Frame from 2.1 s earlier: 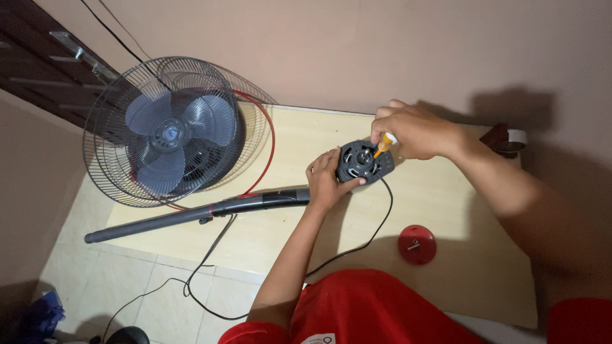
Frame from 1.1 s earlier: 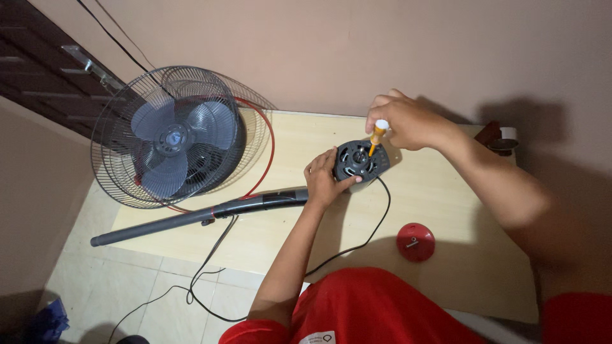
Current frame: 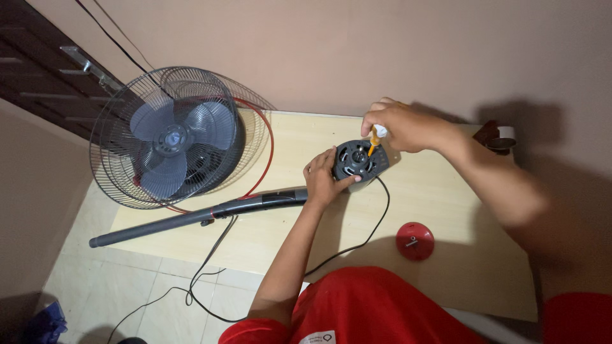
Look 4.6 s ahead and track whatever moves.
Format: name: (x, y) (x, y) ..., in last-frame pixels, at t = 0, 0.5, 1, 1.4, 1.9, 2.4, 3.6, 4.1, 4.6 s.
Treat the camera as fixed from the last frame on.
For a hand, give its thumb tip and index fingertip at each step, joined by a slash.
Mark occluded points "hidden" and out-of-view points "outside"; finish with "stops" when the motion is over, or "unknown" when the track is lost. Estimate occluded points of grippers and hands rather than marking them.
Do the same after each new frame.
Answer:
left hand: (360, 181)/(333, 148) (360, 181)/(333, 148) (362, 181)/(334, 148) (367, 184)/(340, 136) stops
right hand: (388, 137)/(365, 136) (375, 125)/(387, 111) (377, 144)/(368, 112) (381, 138)/(373, 117) (373, 129)/(391, 113) (389, 139)/(367, 128) (395, 137)/(381, 137) (376, 128)/(382, 115) (370, 127)/(386, 108)

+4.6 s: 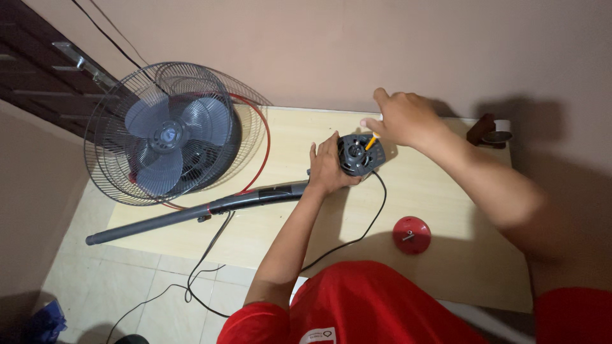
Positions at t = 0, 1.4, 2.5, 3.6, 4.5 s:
orange and white screwdriver: (376, 137) (385, 123) (451, 155) (433, 158) (406, 144)
left hand: (359, 180)/(334, 132) (364, 180)/(335, 130) (397, 219)/(403, 213) (361, 189)/(358, 183) (361, 174)/(355, 165)
right hand: (369, 124)/(385, 105) (398, 124)/(379, 116) (468, 164)/(466, 145) (441, 160)/(450, 146) (410, 148)/(414, 133)

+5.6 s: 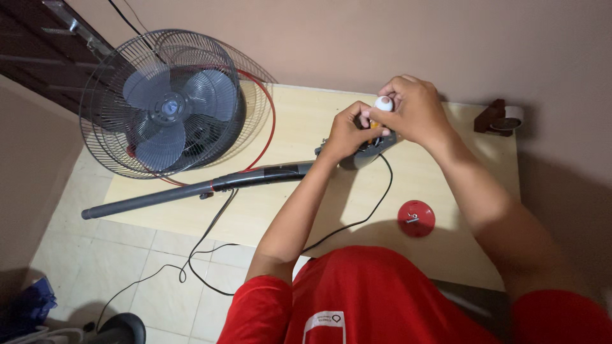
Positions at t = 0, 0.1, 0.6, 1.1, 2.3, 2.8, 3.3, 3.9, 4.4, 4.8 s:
right hand: (372, 112)/(386, 96) (374, 111)/(381, 92) (373, 114)/(379, 89) (384, 115)/(369, 94) (370, 120)/(382, 95) (380, 123)/(372, 95) (377, 119)/(374, 94) (373, 120)/(383, 90) (382, 117)/(375, 96) (381, 117)/(372, 99)

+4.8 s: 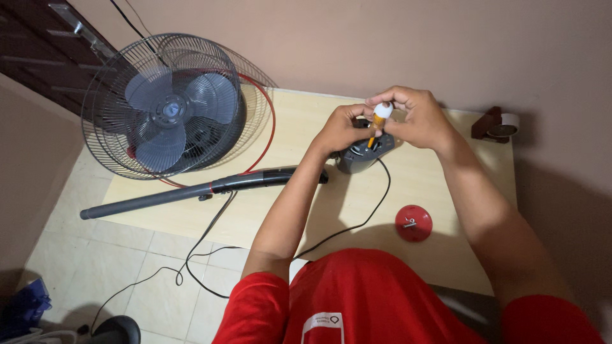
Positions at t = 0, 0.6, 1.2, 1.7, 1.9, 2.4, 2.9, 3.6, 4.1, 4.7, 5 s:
left hand: (377, 134)/(380, 122) (377, 134)/(380, 121) (378, 129)/(376, 117) (379, 133)/(372, 121) (380, 134)/(373, 122) (379, 133)/(372, 121) (374, 131)/(372, 121) (380, 136)/(368, 124) (381, 140)/(372, 125) (378, 140)/(380, 128) (374, 135)/(368, 111)
right hand: (381, 120)/(372, 103) (385, 119)/(374, 102) (381, 118)/(377, 95) (373, 122)/(379, 98) (375, 124)/(377, 99) (378, 124)/(375, 99) (373, 130)/(372, 92) (375, 122)/(376, 100) (375, 128)/(370, 104) (377, 133)/(365, 107) (388, 115)/(395, 95)

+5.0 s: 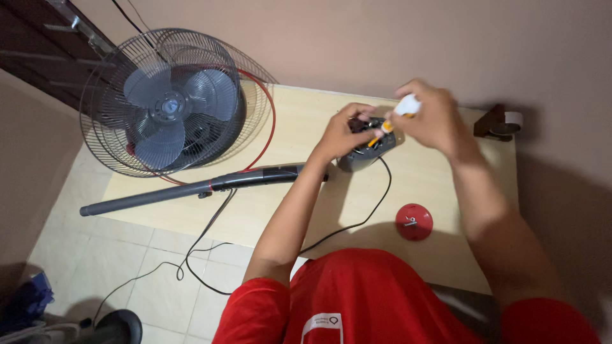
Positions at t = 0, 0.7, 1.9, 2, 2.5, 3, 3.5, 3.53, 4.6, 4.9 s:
orange and white screwdriver: (392, 121) (423, 99) (389, 100) (387, 99) (387, 100) (387, 101) (386, 99) (386, 99) (380, 107) (377, 106)
gray fan motor housing: (366, 146) (388, 145) (379, 140) stops
gray fan stand pole: (204, 185) (224, 183) (223, 202) stops
left hand: (378, 136)/(372, 111) (386, 177)/(362, 127) (392, 167)/(350, 136) (392, 165)/(350, 135) (393, 163)/(350, 134) (393, 167)/(351, 136) (391, 170)/(365, 133) (391, 169)/(365, 133) (388, 164)/(351, 132) (388, 165)/(351, 132)
right hand: (393, 116)/(400, 95) (423, 97)/(432, 84) (388, 102)/(392, 89) (386, 101)/(391, 89) (385, 100)/(391, 89) (385, 100)/(390, 91) (384, 99)/(390, 90) (384, 100)/(390, 90) (380, 115)/(383, 103) (378, 114)/(375, 105)

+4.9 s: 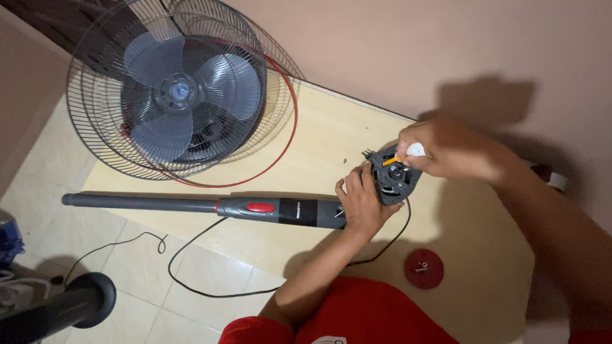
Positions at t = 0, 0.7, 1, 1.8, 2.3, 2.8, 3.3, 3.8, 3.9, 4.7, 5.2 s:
orange and white screwdriver: (404, 156) (400, 157) (407, 157) (403, 154) (404, 156) (412, 156) (418, 152) (416, 154) (415, 154) (418, 153) (419, 151)
left hand: (400, 205)/(368, 163) (399, 207)/(364, 164) (398, 210)/(366, 166) (373, 209)/(360, 192) (372, 209)/(359, 199) (361, 225)/(355, 207) (362, 227)/(356, 211) (362, 228)/(356, 212) (362, 229)/(356, 212) (356, 225)/(357, 211) (353, 221)/(358, 213)
right hand: (404, 164)/(402, 154) (405, 154)/(433, 148) (420, 167)/(426, 149) (403, 136)/(429, 140) (413, 164)/(403, 153) (415, 135)/(447, 153) (435, 162)/(414, 152) (416, 139)/(444, 137) (415, 143)/(433, 128) (412, 132)/(444, 131) (427, 154)/(425, 133)

